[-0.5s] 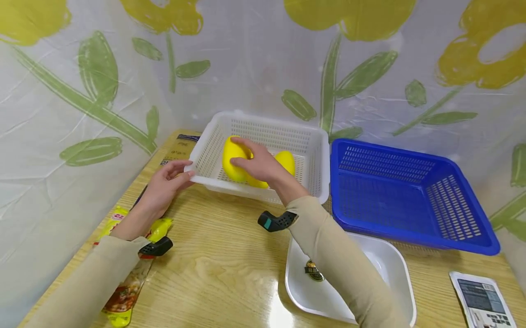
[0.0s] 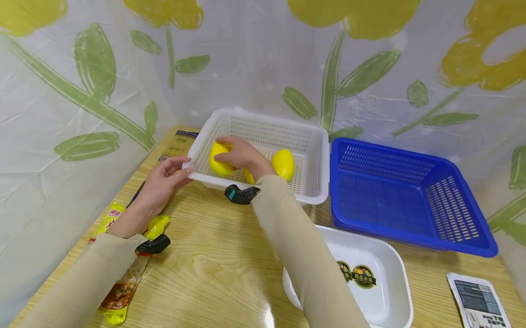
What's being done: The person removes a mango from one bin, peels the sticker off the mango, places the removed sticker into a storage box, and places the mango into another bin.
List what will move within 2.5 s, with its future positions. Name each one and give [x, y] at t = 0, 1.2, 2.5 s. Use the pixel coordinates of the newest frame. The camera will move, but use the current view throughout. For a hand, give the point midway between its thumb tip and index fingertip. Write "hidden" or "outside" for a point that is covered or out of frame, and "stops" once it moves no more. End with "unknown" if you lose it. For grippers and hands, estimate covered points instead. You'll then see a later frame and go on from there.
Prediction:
right hand: [211, 150] [215, 162] [228, 154]

